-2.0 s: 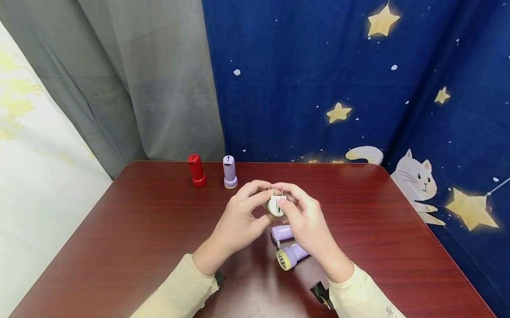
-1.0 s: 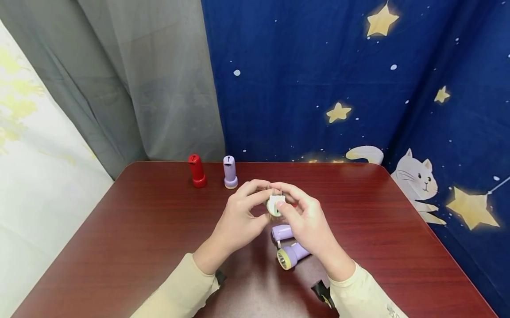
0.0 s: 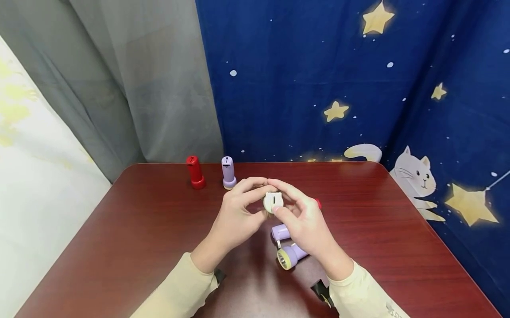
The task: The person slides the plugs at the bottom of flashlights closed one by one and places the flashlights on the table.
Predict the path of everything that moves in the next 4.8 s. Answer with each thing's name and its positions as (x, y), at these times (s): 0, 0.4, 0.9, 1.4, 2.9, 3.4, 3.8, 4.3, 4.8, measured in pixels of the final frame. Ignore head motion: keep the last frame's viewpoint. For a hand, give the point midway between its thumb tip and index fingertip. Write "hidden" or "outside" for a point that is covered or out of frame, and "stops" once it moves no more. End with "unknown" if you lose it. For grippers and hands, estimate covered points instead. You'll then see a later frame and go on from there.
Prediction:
pale green flashlight: (273, 202) (270, 202) (266, 204) (267, 201) (267, 177) (266, 178) (267, 176) stops
left hand: (271, 199) (270, 197) (266, 200) (265, 202) (263, 172) (262, 173) (263, 172) (261, 170) (259, 181)
right hand: (267, 195) (268, 194) (264, 197) (259, 200) (276, 205) (272, 224) (269, 234) (272, 239) (274, 253)

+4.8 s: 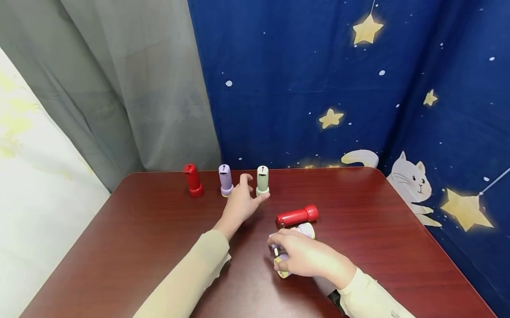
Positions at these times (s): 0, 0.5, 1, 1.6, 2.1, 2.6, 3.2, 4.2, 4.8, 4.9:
lavender flashlight: (287, 264) (286, 262) (284, 263) (276, 219) (276, 197) (267, 188) (265, 202) stops
left hand: (255, 187) (243, 214) (243, 219) (248, 203) (252, 196) (247, 182) (271, 199) stops
right hand: (269, 259) (276, 265) (279, 265) (277, 218) (284, 203) (278, 198) (269, 202) (269, 190) (264, 191) (265, 192)

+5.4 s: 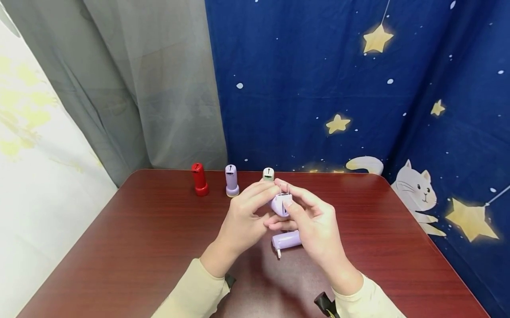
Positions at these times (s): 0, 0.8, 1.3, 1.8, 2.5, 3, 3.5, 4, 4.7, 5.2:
lavender flashlight: (281, 205) (283, 205) (283, 204) (282, 204) (280, 205) (278, 206) (278, 207) (277, 209) (275, 220) (278, 223)
left hand: (277, 199) (278, 197) (278, 197) (277, 197) (274, 200) (273, 203) (277, 208) (278, 211) (276, 227) (279, 225)
right hand: (277, 194) (279, 192) (279, 193) (278, 196) (274, 200) (270, 204) (271, 205) (278, 203) (280, 210) (279, 206)

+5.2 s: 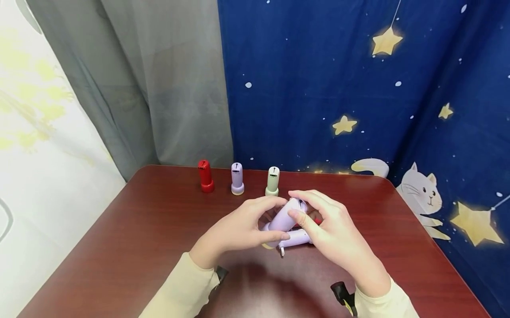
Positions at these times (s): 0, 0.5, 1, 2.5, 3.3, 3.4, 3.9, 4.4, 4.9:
lavender flashlight: (284, 221) (287, 220) (299, 199) (302, 185) stops
lavender flashlight: (297, 238) (297, 238) (297, 238) (297, 238) (297, 238) (297, 238) (297, 238) (297, 238) (285, 239)
left hand: (285, 223) (286, 222) (279, 227) (265, 235) (266, 236) (266, 236) (266, 236) (265, 232) (265, 230)
right hand: (285, 204) (286, 204) (295, 182) (295, 174) (296, 174) (296, 173) (302, 170) (289, 187) (276, 235)

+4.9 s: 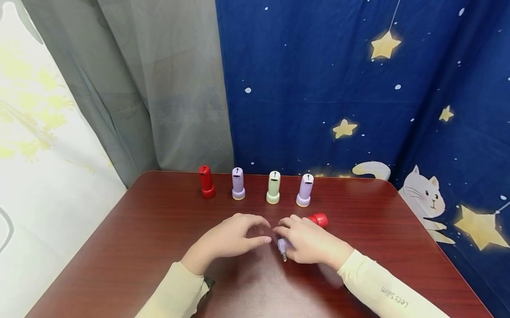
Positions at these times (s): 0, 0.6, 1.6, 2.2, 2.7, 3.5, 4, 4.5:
lavender flashlight: (285, 245) (285, 246) (282, 232) (283, 220) (286, 219) (286, 207) (284, 210) (279, 209)
left hand: (265, 235) (266, 236) (266, 235) (270, 230) (273, 220) (279, 211) (276, 210) (266, 209)
right hand: (277, 240) (280, 247) (271, 234) (271, 219) (272, 209) (276, 207) (274, 209) (266, 206)

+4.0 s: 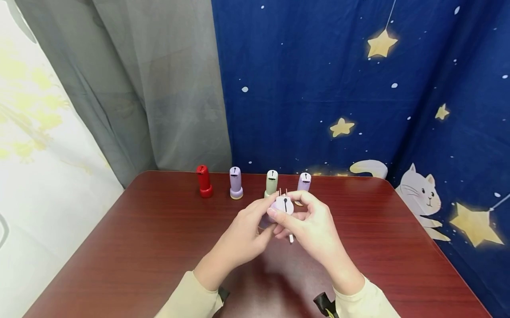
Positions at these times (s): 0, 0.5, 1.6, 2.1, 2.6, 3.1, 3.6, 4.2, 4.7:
lavender flashlight: (281, 208) (276, 208) (276, 214) (278, 216) (279, 215) (278, 215) (276, 216) stops

